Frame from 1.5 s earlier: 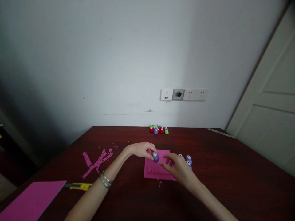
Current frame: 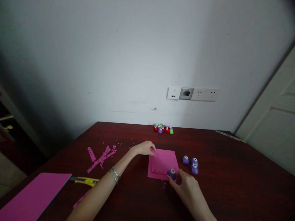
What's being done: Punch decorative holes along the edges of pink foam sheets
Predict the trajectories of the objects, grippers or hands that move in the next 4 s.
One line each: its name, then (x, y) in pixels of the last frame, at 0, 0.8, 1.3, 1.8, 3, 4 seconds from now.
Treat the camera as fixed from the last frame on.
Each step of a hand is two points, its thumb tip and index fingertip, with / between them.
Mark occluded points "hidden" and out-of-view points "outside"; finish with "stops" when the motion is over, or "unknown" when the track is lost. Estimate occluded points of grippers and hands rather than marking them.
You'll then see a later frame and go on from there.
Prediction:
small pink sheet with punched holes: (163, 164) (163, 164) (163, 164) (164, 156) (167, 158) (165, 164)
left hand: (156, 157)/(155, 153) (157, 163)/(156, 154) (156, 162)/(155, 156) (157, 154)/(155, 153) (159, 157)/(158, 156) (159, 161)/(157, 160)

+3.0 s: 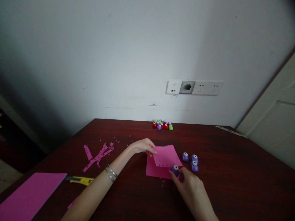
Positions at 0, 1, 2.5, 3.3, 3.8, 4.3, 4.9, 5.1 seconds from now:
purple craft punch: (175, 170) (169, 173) (167, 173) (167, 172) (167, 172) (167, 173) stops
small pink sheet with punched holes: (166, 156) (164, 162) (162, 162) (162, 162) (162, 161) (165, 160) stops
left hand: (158, 155)/(157, 154) (158, 159)/(155, 158) (158, 172)/(164, 156) unknown
right hand: (173, 172)/(178, 178) (168, 176)/(172, 180) (170, 179)/(166, 171) (169, 176)/(166, 172) (169, 178)/(167, 169) (169, 163)/(170, 165) (164, 166)/(168, 168) (165, 167)/(168, 168)

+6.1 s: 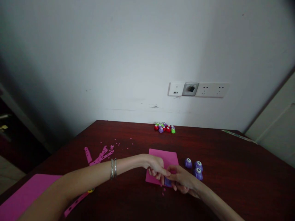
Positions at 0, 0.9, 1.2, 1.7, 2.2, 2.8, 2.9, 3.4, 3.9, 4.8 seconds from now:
purple craft punch: (168, 181) (167, 182) (167, 182) (168, 180) (178, 176) (211, 175) (209, 176) (208, 178) stops
left hand: (174, 180)/(160, 182) (158, 173)/(155, 167) (158, 173)/(155, 168) (157, 173)/(154, 167) (158, 173)/(154, 167) (157, 173)/(154, 167) (157, 173)/(154, 167) (159, 176)/(155, 168) (157, 130)/(155, 131) (159, 129)/(156, 129)
right hand: (163, 173)/(164, 176) (166, 175)/(169, 174) (166, 175)/(172, 176) (167, 179)/(171, 184) (180, 178)/(185, 185) (208, 175)/(216, 184) (206, 176)/(215, 184) (205, 175)/(216, 186) (208, 172)/(218, 182) (207, 171)/(214, 181)

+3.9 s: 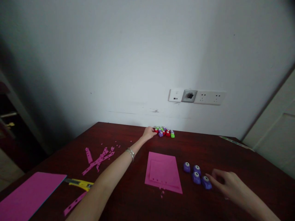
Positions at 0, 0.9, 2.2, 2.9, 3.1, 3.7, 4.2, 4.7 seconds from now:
red craft punch: (155, 131) (156, 131) (169, 162) (171, 165) (175, 177) (174, 187) (177, 183) (179, 183)
small pink sheet with punched holes: (164, 173) (164, 173) (164, 173) (164, 173) (164, 173) (162, 171) (163, 172) (163, 166)
left hand: (157, 133)/(155, 134) (159, 133)/(156, 132) (168, 166)/(167, 165) (166, 168)/(166, 160) (158, 164)/(159, 158) (158, 172)/(158, 161) (159, 165)/(155, 164) (159, 157)/(156, 158)
right hand: (206, 175)/(215, 186) (205, 174)/(212, 184) (171, 168)/(174, 170) (171, 166)/(175, 172) (176, 178)/(178, 182) (174, 192)/(176, 195) (177, 186)/(181, 193) (177, 183)/(183, 192)

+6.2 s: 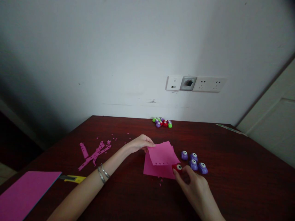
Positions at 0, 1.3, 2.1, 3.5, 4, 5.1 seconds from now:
red craft punch: (177, 169) (177, 171) (176, 170) (167, 171) stops
small pink sheet with punched holes: (163, 153) (163, 156) (163, 158) (161, 160) (161, 161) (166, 159)
left hand: (156, 146)/(155, 148) (158, 149)/(156, 150) (158, 150)/(156, 151) (155, 167)/(162, 154) (156, 169)/(164, 155) (167, 157)/(160, 160)
right hand: (175, 171)/(181, 176) (174, 173)/(181, 180) (174, 173)/(180, 179) (167, 176)/(171, 176) (168, 175)/(167, 172) (171, 159)/(179, 169)

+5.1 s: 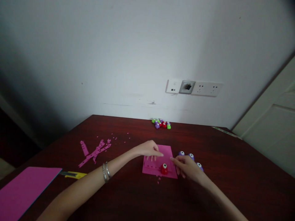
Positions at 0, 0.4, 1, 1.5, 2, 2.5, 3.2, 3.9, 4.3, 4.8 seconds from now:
red craft punch: (164, 169) (164, 170) (165, 170) (165, 170) (165, 170) (164, 169) (164, 169) (165, 177) (189, 174) (191, 175)
left hand: (165, 156)/(158, 159) (169, 169)/(162, 169) (165, 168)/(158, 169) (166, 171)/(158, 170) (163, 168)/(159, 169) (167, 160)/(159, 164) (155, 168)/(159, 159) (155, 167)/(159, 159) (155, 168)/(161, 156) (154, 170)/(158, 155)
right hand: (169, 159)/(176, 168) (163, 161)/(170, 170) (163, 165)/(174, 173) (163, 164)/(171, 171) (162, 165)/(171, 174) (164, 168)/(171, 175) (163, 170)/(167, 173) (165, 180)/(168, 182) (188, 175)/(191, 179) (190, 176)/(194, 180)

